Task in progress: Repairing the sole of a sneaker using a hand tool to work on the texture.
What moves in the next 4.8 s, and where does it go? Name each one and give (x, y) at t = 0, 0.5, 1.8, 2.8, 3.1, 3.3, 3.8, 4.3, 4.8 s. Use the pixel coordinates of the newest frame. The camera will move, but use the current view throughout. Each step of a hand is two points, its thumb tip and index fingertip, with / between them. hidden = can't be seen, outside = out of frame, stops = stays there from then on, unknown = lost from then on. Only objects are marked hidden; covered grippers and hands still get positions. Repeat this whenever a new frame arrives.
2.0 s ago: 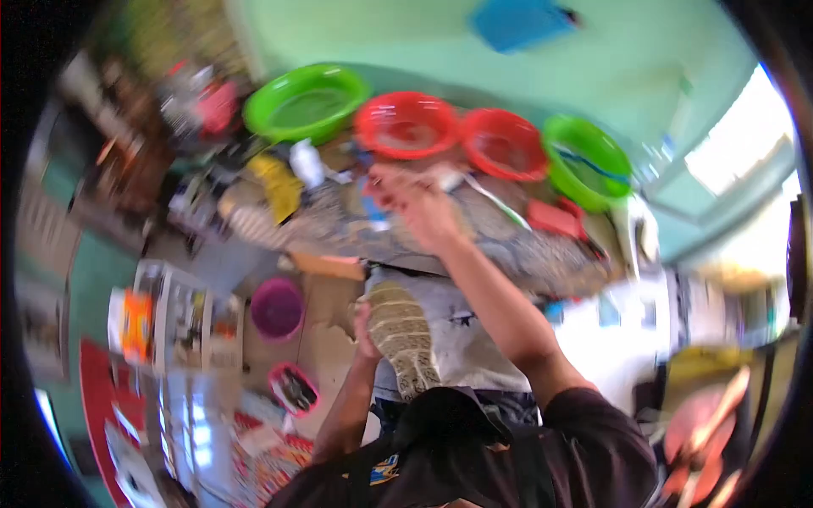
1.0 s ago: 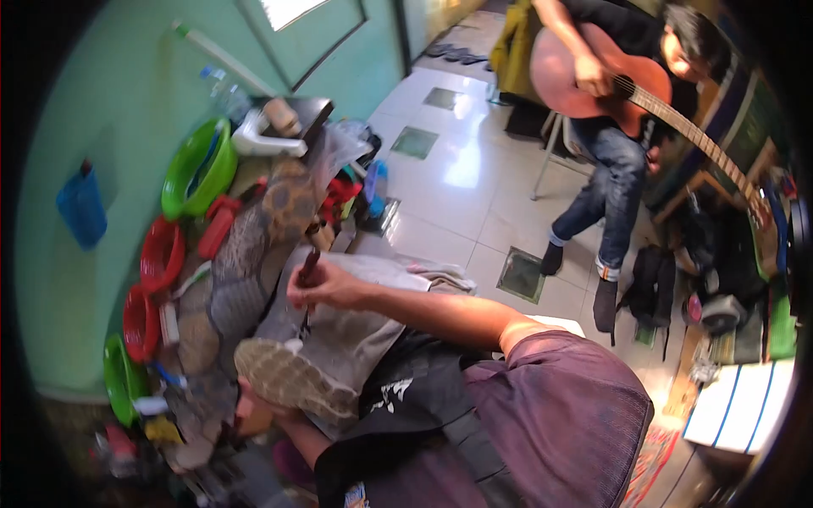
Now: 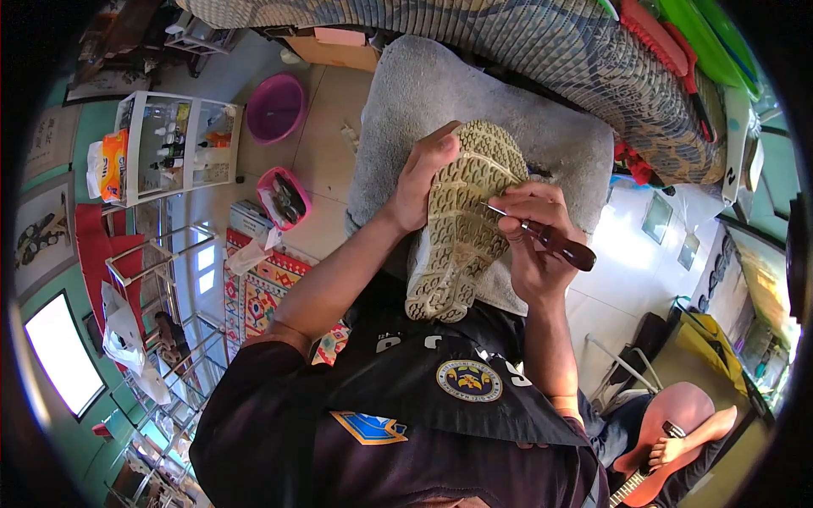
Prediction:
awl with dark red wooden handle: (546, 236) (548, 232) (534, 225) (536, 224) (536, 222) (537, 220) (534, 214) (540, 210) (563, 252)
left hand: (449, 131)/(487, 144) (456, 131)/(487, 144) (456, 131)/(479, 154) (456, 128)/(483, 148) (456, 129)/(477, 151) (456, 130)/(476, 153) (455, 129)/(477, 154) (452, 131)/(476, 151) (425, 131)/(474, 147)
right hand: (495, 215)/(505, 204) (492, 217)/(506, 208) (487, 204)/(498, 192) (487, 204)/(498, 196) (492, 198)/(501, 192) (482, 200)/(489, 192) (475, 203)/(485, 196) (485, 202)/(494, 196) (518, 234)/(528, 226)

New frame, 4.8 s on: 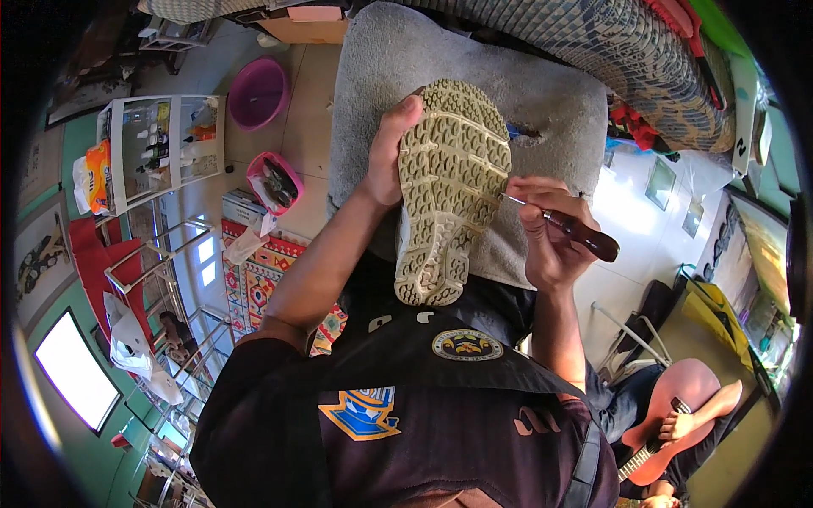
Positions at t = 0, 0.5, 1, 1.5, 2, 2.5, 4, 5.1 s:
awl with dark red wooden handle: (567, 227) (564, 230) (553, 239) (552, 243) (547, 242) (558, 226) (545, 239) (525, 272)
left hand: (406, 100)/(462, 114) (416, 117)/(441, 118) (425, 110)/(454, 110) (416, 105)/(446, 109) (400, 98)/(460, 105) (412, 108)/(454, 113) (425, 100)/(468, 107) (420, 95)/(465, 111)
right hand: (515, 209)/(527, 199) (509, 212)/(519, 203) (498, 215)/(516, 206) (496, 221)/(514, 212) (496, 219)/(510, 213) (501, 221)/(513, 213) (495, 227)/(504, 216) (480, 251)/(489, 249)

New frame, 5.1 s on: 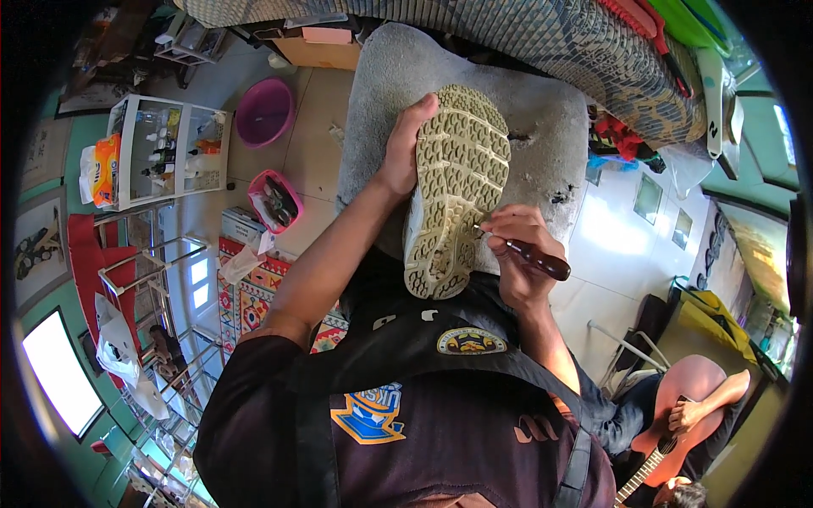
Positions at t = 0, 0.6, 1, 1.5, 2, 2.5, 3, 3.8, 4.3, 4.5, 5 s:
awl with dark red wooden handle: (527, 253) (526, 248) (519, 252) (499, 252) (503, 241) (497, 245) (486, 281) (489, 267) (483, 272) stops
right hand: (484, 236)/(493, 231) (482, 238)/(490, 230) (482, 238)/(483, 229) (465, 238)/(465, 221) (466, 226)/(466, 216) (460, 230)/(461, 219) (447, 268)/(450, 260) (442, 267)/(447, 257) stops

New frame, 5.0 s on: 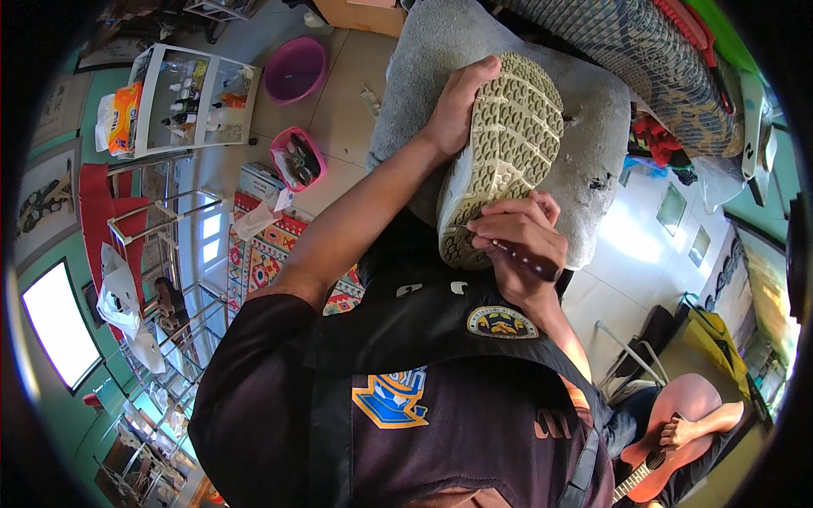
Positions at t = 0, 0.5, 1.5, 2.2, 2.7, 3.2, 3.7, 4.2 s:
right hand: (473, 241)/(480, 231) (480, 241)/(482, 237) (483, 235)/(486, 233) (484, 234)/(488, 230) (481, 235)/(484, 230) (477, 232)/(477, 229) (494, 248)/(495, 234) (486, 251)/(488, 237)

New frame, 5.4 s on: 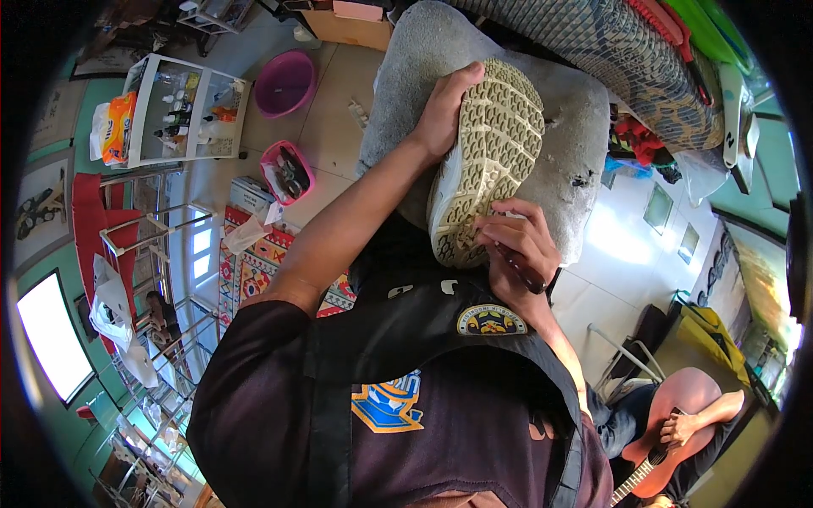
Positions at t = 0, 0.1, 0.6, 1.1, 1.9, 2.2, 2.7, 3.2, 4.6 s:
sneaker with beige treaded sole: (484, 164) (484, 164) (484, 163) (483, 162) (484, 160) (481, 153) (497, 89) (552, 192) (506, 182)
awl with dark red wooden handle: (512, 260) (521, 257) (514, 256) (502, 266) (493, 274) (561, 236) (663, 182) (700, 153) (588, 213)
left hand: (472, 68)/(502, 91) (473, 67)/(502, 90) (473, 64)/(505, 88) (472, 63)/(504, 82) (474, 65)/(505, 85) (442, 47)/(489, 64) (327, 76)/(376, 22) (410, 196)/(446, 138) (522, 85)/(552, 109)
right hand: (488, 243)/(486, 227) (488, 241)/(489, 226) (483, 239)/(483, 226) (470, 248)/(474, 238) (464, 257)/(464, 249) (518, 236)/(522, 231) (645, 161)/(638, 147) (677, 142)/(663, 121) (532, 177)/(543, 160)

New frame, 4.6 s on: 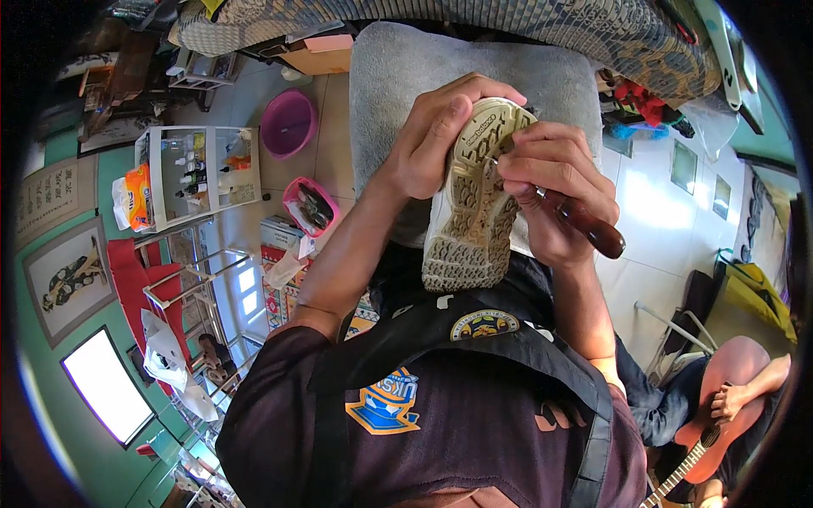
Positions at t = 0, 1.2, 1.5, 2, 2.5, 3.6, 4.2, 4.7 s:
awl with dark red wooden handle: (567, 212) (551, 220) (559, 213) (562, 208) (564, 202) (579, 182) (582, 173) (576, 178)
right hand: (500, 186)/(501, 168) (491, 181)/(499, 166) (496, 169)/(505, 153) (505, 170)/(506, 155) (500, 163)/(508, 154) (510, 152)/(516, 142) (509, 144)/(516, 136) (503, 146)/(513, 138)

